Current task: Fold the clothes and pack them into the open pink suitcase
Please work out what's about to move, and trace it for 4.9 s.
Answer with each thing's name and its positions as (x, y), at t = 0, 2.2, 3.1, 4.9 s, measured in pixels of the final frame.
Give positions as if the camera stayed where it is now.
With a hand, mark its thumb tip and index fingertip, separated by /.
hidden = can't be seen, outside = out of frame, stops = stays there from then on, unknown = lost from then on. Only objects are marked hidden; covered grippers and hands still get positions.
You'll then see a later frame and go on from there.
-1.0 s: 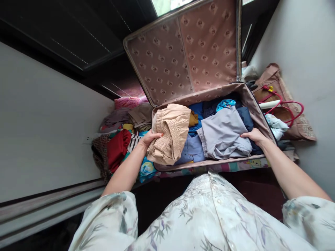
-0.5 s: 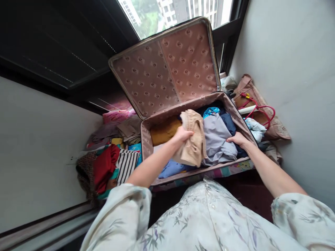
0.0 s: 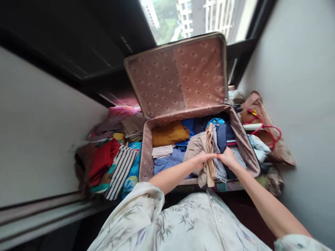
plain navy garment: (222, 137) (128, 126) stops
small turquoise patterned garment: (216, 122) (216, 122) hidden (264, 144)
navy garment with red and white stripe: (229, 137) (229, 137) (229, 137) (216, 130)
right hand: (217, 155)/(218, 145) (155, 153)/(152, 148) unknown

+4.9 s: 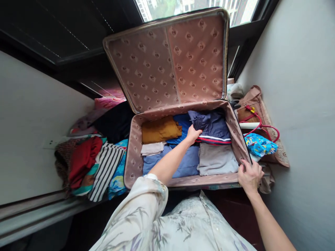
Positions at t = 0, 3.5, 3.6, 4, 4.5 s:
navy garment with red and white stripe: (210, 127) (113, 121) stops
mustard brown garment: (161, 130) (78, 164) (75, 168) stops
bright blue garment: (181, 128) (178, 131) (177, 131) (157, 148) (106, 162)
left hand: (201, 124)/(199, 122) (75, 166)/(60, 162) unknown
right hand: (242, 165)/(241, 160) (177, 126)/(182, 122) (177, 128)/(181, 125) (155, 143)/(160, 139) (110, 161)/(116, 152)

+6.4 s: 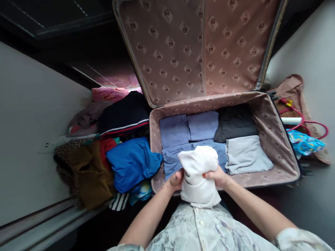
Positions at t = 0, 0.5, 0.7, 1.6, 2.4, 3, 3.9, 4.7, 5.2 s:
white folded garment: (199, 176) (205, 170) (210, 168) (118, 119) stops
light grey folded garment: (247, 154) (247, 154) (247, 154) (247, 154) (243, 155) (247, 154) hidden (257, 138) (176, 163)
charcoal folded garment: (236, 122) (236, 122) (236, 122) (236, 122) (236, 122) (236, 122) hidden (247, 118) (155, 116)
left hand: (179, 175)/(199, 167) (203, 175)/(203, 168) (210, 174)/(208, 167) (115, 131)/(95, 127) (222, 158)/(220, 149) (243, 157)/(239, 148) unknown
right hand: (202, 176)/(197, 165) (209, 161)/(206, 153) (214, 158)/(211, 150) (216, 155)/(217, 153) (245, 150)/(242, 143) (252, 152)/(245, 139) (257, 147)/(253, 139) (257, 145)/(261, 135) (197, 168)/(195, 148)

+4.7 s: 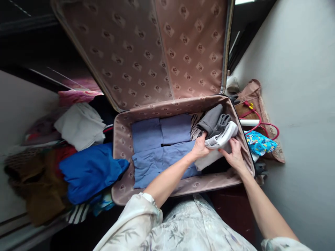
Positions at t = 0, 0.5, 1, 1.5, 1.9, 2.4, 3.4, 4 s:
light grey folded garment: (219, 142) (112, 176) (40, 187) (44, 185) stops
charcoal folded garment: (214, 121) (105, 124) (90, 141) (79, 153) stops
periwinkle blue shirt: (161, 164) (161, 164) (161, 164) (161, 164) (171, 164) (172, 165) (167, 136) (166, 138)
periwinkle blue trousers: (161, 132) (161, 132) (161, 132) (161, 132) (161, 132) (161, 132) hidden (160, 125)
left hand: (214, 148)/(211, 134) (89, 187)/(90, 159) unknown
right hand: (219, 149)/(225, 139) (139, 179)/(133, 159) (78, 195)/(60, 186) (177, 153)/(178, 146) (184, 154)/(182, 147) (184, 155)/(181, 149) (178, 129)/(174, 120) (177, 129)/(175, 125)

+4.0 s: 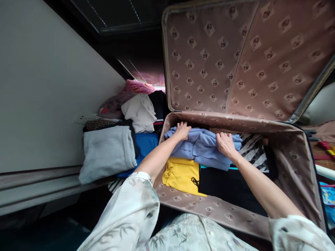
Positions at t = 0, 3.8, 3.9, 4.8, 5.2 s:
periwinkle blue shirt: (202, 146) (105, 159) stops
periwinkle blue trousers: (202, 132) (144, 122) stops
black garment with teal stripes: (228, 185) (235, 188) (217, 182) (190, 179) (194, 147)
yellow drawstring shorts: (182, 176) (182, 176) (182, 176) (189, 191) (191, 165)
left hand: (186, 137)/(189, 130) (216, 182)/(216, 177) unknown
right hand: (219, 143)/(218, 139) (238, 179)/(246, 172) (239, 182)/(242, 174) (206, 178)/(203, 172) (207, 144)/(209, 140)

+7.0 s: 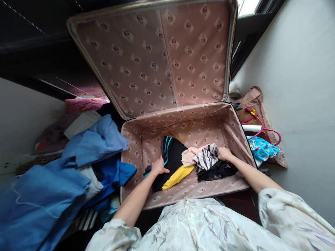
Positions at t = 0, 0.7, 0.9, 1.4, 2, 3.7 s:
black garment with teal stripes: (172, 155) (270, 84) (334, 55) (251, 139) (248, 140) hidden
zebra print garment: (206, 157) (304, 120) outside (258, 135) (257, 141) hidden
pale peach garment: (189, 156) outside hidden (268, 120) (284, 139) (284, 139)
black folded garment: (216, 171) (265, 179) (303, 161) (291, 138) (291, 144) (229, 160)
right hand: (215, 157)/(214, 154) (269, 138)/(259, 115) (317, 115)/(314, 92) (261, 140)/(265, 130) (255, 160)/(256, 145) (293, 208)/(262, 156)

